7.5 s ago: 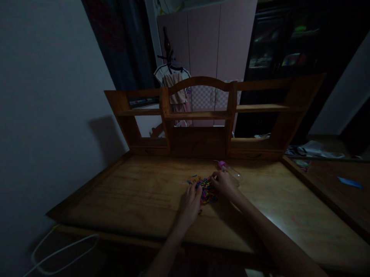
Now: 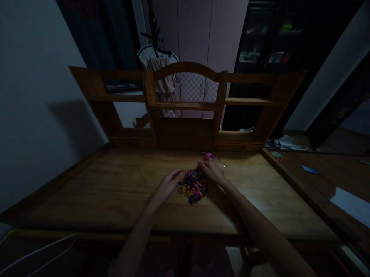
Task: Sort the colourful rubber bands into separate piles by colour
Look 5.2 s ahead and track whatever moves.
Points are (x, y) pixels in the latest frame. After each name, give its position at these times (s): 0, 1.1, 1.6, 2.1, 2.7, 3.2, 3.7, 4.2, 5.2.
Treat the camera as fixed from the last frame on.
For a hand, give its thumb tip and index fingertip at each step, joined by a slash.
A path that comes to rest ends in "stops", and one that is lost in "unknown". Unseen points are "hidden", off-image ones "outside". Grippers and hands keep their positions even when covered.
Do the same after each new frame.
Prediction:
orange-red rubber band: hidden hidden (171, 168) (162, 164) (153, 159) stops
left hand: (184, 172)/(186, 170) (186, 180)/(185, 179) (173, 167)/(171, 166) unknown
right hand: (199, 161)/(199, 169) (200, 159)/(199, 165) (201, 158)/(200, 165) (202, 158)/(201, 165) (202, 158)/(201, 165) (201, 158)/(201, 165) (201, 158)/(200, 165) (196, 179)/(190, 170) (195, 172)/(195, 171)

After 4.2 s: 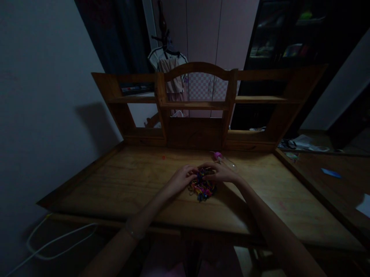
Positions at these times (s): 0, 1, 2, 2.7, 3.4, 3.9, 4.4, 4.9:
pile of colourful rubber bands: (202, 185) (202, 185) (202, 185) (202, 185) (202, 185) (207, 187) (212, 194) (212, 192)
blue rubber band: hidden (165, 180) (156, 179) (155, 182) stops
left hand: (197, 176)/(200, 173) (166, 179)/(168, 178) (138, 176)/(147, 178) (143, 176)/(150, 180) (153, 175)/(161, 173) unknown
right hand: (204, 178)/(199, 169) (204, 170)/(204, 169) (159, 180)/(156, 180) (210, 167)/(205, 162) (211, 168)/(207, 168) (214, 170)/(207, 174) (228, 176)/(221, 176) (233, 192)/(229, 187)

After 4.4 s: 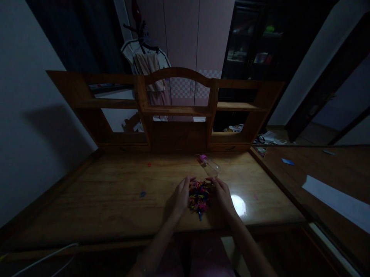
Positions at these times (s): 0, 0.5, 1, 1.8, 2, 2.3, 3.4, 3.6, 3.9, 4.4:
black rubber band: hidden hidden hidden (211, 188) (210, 190) (200, 174) (172, 163) stops
right hand: (214, 179)/(207, 179) (219, 193)/(215, 189) (210, 196)/(204, 194) (213, 190)/(212, 191) (212, 192)/(212, 194) (202, 174)/(202, 177) (202, 191)/(197, 181) (208, 202)/(202, 194) (208, 199)/(204, 195) (205, 191)/(204, 192)

